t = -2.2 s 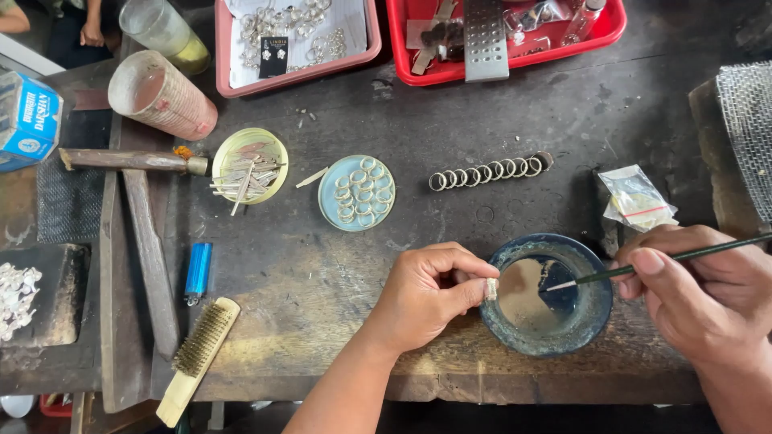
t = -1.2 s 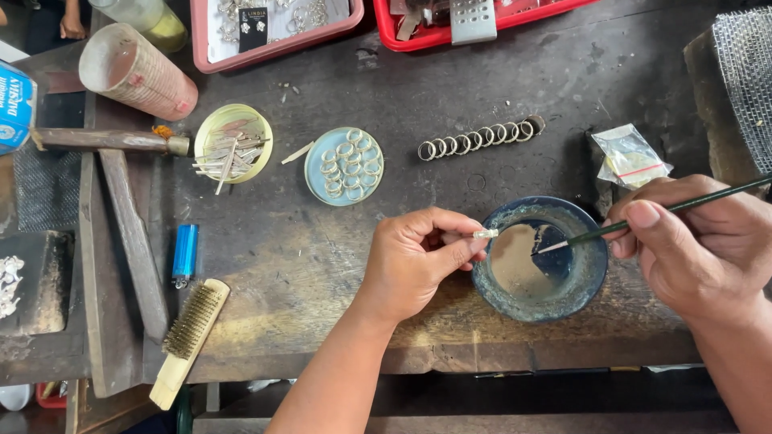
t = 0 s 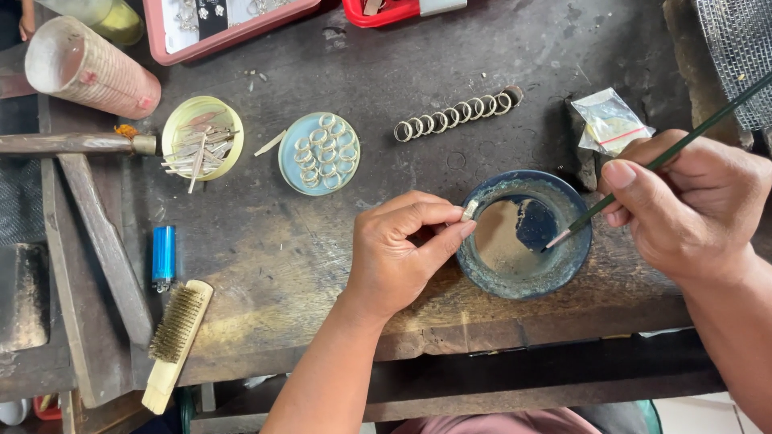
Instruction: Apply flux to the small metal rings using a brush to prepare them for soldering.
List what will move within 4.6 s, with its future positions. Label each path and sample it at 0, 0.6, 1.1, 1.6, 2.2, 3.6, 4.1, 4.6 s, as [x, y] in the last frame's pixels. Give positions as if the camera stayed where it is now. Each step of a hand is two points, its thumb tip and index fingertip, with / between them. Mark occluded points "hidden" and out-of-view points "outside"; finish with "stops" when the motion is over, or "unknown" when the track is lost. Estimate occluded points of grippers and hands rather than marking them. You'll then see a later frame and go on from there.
small silver ring: [469, 211] [459, 220] [462, 233] [477, 238] [470, 242] [489, 238] [484, 241] [477, 240]
thin green paintbrush: [661, 160] [640, 143] [702, 205] [721, 217] [602, 174] [659, 146] [661, 150] [655, 161]
left hand: [471, 225]/[465, 220] [458, 231]/[454, 226] [455, 237]/[457, 234] [470, 247]/[472, 241] [466, 253]/[465, 242] [485, 248]/[485, 240] [477, 242]/[481, 234] [475, 237]/[480, 232]
right hand: [610, 157]/[609, 186] [574, 169]/[585, 182] [697, 184]/[679, 197] [771, 213]/[744, 202] [632, 159]/[604, 170] [599, 146]/[594, 159] [606, 148]/[601, 164] [605, 156]/[601, 173]

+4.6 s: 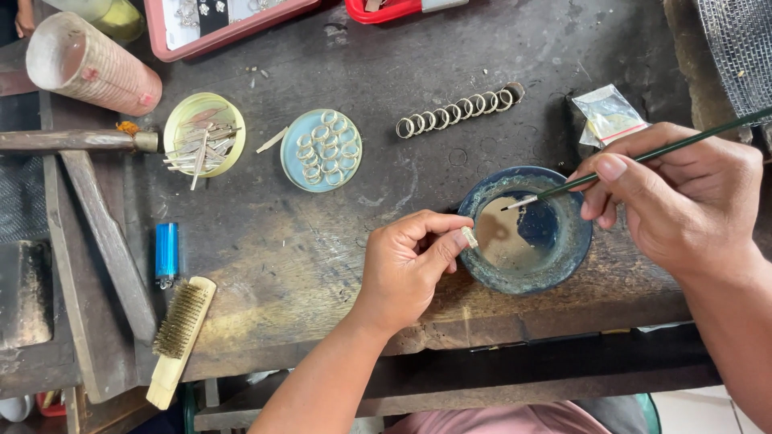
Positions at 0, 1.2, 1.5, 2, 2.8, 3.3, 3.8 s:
small silver ring: [469, 237] [470, 229] [470, 229] [469, 229] [481, 228] stops
thin green paintbrush: [645, 157] [640, 211] [628, 210] [627, 213] [648, 134] [649, 143] [646, 227]
right hand: [596, 152]/[592, 169] [592, 213]/[583, 208] [585, 212]/[573, 202] [590, 215]/[577, 204] [590, 137]/[586, 146] [599, 139]/[598, 151] [602, 223]/[595, 218]

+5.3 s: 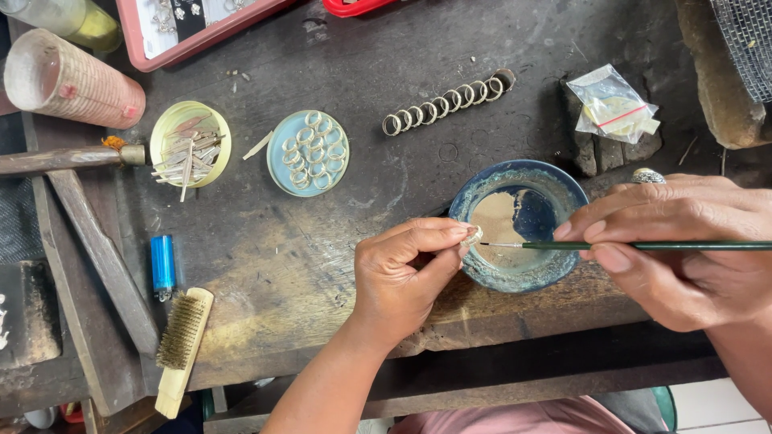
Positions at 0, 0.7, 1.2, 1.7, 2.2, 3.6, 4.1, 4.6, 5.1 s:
small silver ring: [472, 236] [471, 235] [467, 235] [473, 237] [480, 224] [479, 221] [481, 219] [480, 219] [485, 224]
thin green paintbrush: [642, 245] [648, 240] [629, 187] [690, 232] [673, 113] [647, 164] [638, 211] [652, 199] [652, 122]
left hand: [465, 243]/[467, 237] [465, 243]/[466, 238] [468, 245]/[465, 243] [471, 246]/[469, 247] [475, 232]/[473, 227] [479, 231]/[476, 228] [480, 230]/[477, 228] [480, 228]/[478, 224] [475, 230]/[477, 218]
right hand: [600, 242]/[589, 231] [607, 235]/[595, 228] [577, 221]/[580, 218] [616, 230]/[615, 225] [609, 121]/[603, 137] [621, 162]/[610, 173] [602, 215]/[593, 203] [621, 191]/[607, 191] [603, 118]/[600, 139]

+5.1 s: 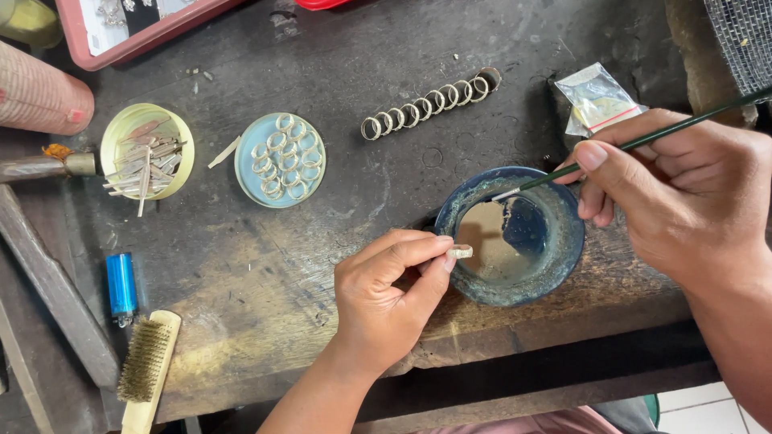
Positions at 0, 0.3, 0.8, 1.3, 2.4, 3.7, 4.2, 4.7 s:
thin green paintbrush: [632, 145] [624, 146] [631, 182] [615, 256] [610, 273] [612, 288] [610, 296] [611, 298]
right hand: [581, 139]/[578, 161] [577, 143]/[573, 166] [599, 179]/[588, 187] [571, 257]/[567, 246] [570, 263]/[564, 257] [567, 280]/[558, 266] [566, 285]/[555, 271] [567, 283]/[559, 274]

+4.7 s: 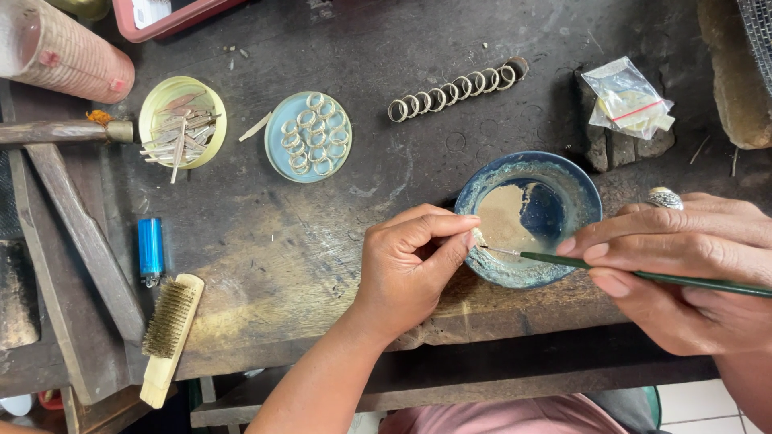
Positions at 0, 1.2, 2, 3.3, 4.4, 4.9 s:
thin green paintbrush: [642, 275] hidden [665, 114] [640, 231] [626, 241] [625, 243]
left hand: [471, 235]/[479, 225] [466, 244]/[461, 237] [473, 241]/[472, 240] [469, 231]/[469, 236] [470, 234]/[468, 241] [471, 234]/[469, 242]
right hand: [597, 260]/[590, 250] [639, 266]/[618, 255] [606, 118]/[603, 129] [599, 223]/[594, 216] [589, 232]/[586, 226] [592, 233]/[585, 225]

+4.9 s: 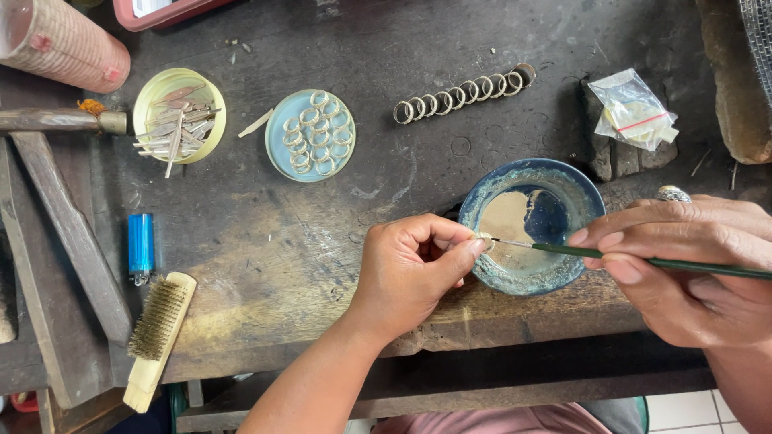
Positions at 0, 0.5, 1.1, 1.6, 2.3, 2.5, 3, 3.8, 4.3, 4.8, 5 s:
thin green paintbrush: [648, 260] [649, 264] [663, 198] [648, 234] [643, 238] [642, 239] [640, 239] [702, 120] [701, 120] [662, 205] [641, 230]
left hand: [480, 244]/[478, 252] [479, 245]/[482, 246] [481, 246]/[485, 237] [480, 245]/[486, 238] [479, 245]/[484, 238] [479, 245]/[484, 238] [479, 244]/[484, 238] [472, 245]/[480, 229] [470, 239]/[476, 230] stops
right hand: [612, 249]/[605, 240] [614, 253]/[606, 245] [654, 188]/[639, 194] [626, 233]/[613, 226] [626, 239]/[612, 230] [626, 237]/[609, 230] [627, 237]/[608, 227] [625, 126]/[622, 135] [621, 130]/[620, 140] [649, 202]/[614, 213] [611, 227]/[593, 224]

